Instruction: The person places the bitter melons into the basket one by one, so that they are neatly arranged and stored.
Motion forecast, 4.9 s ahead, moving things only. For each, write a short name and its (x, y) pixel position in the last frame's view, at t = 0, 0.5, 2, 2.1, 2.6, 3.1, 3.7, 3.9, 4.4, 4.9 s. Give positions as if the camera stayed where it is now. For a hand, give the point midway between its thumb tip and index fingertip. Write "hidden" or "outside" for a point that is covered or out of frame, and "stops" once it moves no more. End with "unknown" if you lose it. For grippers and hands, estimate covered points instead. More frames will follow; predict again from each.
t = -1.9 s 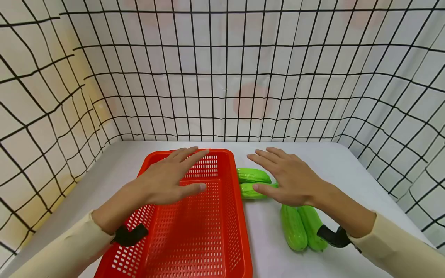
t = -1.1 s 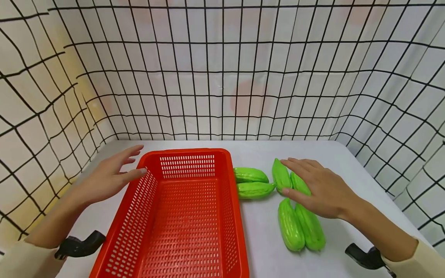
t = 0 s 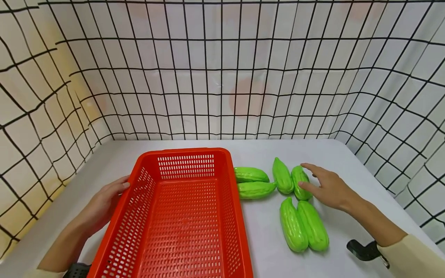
green bitter melon: (301, 183) (300, 182) (299, 180) (299, 177) (297, 164) (286, 156) (249, 151) (239, 147) (215, 150) (194, 154)
right hand: (302, 172) (301, 172) (303, 172) (303, 170) (299, 158) (290, 147) (256, 143) (245, 145) (220, 149) (199, 153)

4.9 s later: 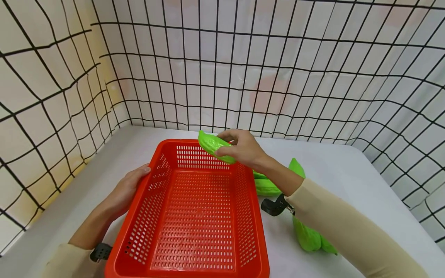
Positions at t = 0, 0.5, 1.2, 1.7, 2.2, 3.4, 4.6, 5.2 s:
green bitter melon: (216, 147) (217, 155) (211, 149) (204, 156) (199, 160) (197, 167) (200, 172) (202, 172)
right hand: (219, 146) (217, 143) (207, 143) (198, 150) (194, 157) (200, 174) (206, 174) (220, 161)

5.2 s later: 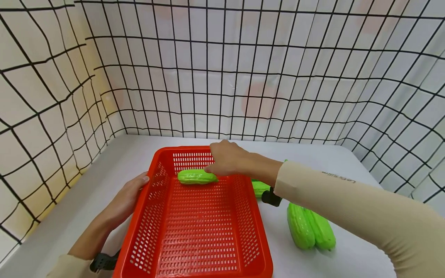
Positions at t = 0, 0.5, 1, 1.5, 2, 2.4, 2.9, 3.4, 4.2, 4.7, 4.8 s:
green bitter melon: (321, 229) (321, 229) (321, 229) (321, 229) (321, 229) (321, 229) (317, 219) (318, 219) (310, 202) (285, 190) (280, 189)
right hand: (213, 164) (237, 155) (277, 172) (299, 189) (319, 206) (323, 215) (319, 218) (325, 219) (320, 208) (296, 198) (291, 198)

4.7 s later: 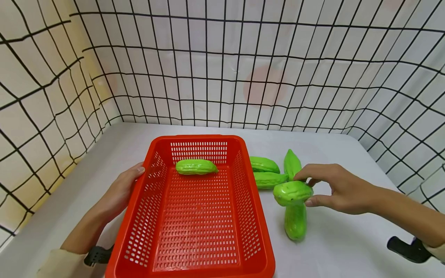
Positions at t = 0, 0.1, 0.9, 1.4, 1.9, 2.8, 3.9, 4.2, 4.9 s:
green bitter melon: (293, 193) (288, 192) (254, 175) (228, 158) (207, 152) (195, 152) (199, 178) (198, 179) (199, 182)
right hand: (301, 194) (295, 193) (264, 177) (237, 160) (217, 155) (202, 154) (209, 178) (208, 178) (208, 182)

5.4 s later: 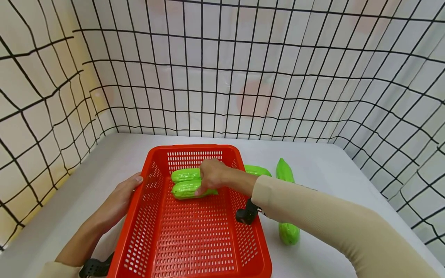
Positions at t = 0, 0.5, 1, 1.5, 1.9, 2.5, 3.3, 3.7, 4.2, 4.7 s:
right hand: (204, 188) (202, 184) (206, 166) (230, 149) (252, 147) (272, 150) (284, 165) (287, 168) (289, 171) (293, 169)

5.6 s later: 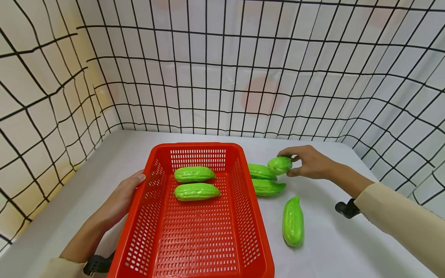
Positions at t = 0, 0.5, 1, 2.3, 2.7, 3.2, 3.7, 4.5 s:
green bitter melon: (280, 165) (266, 162) (246, 167) (198, 177) (191, 187) (191, 196) (195, 203) (194, 204)
right hand: (285, 166) (271, 165) (253, 171) (211, 188) (205, 195) (207, 198) (208, 203) (208, 204)

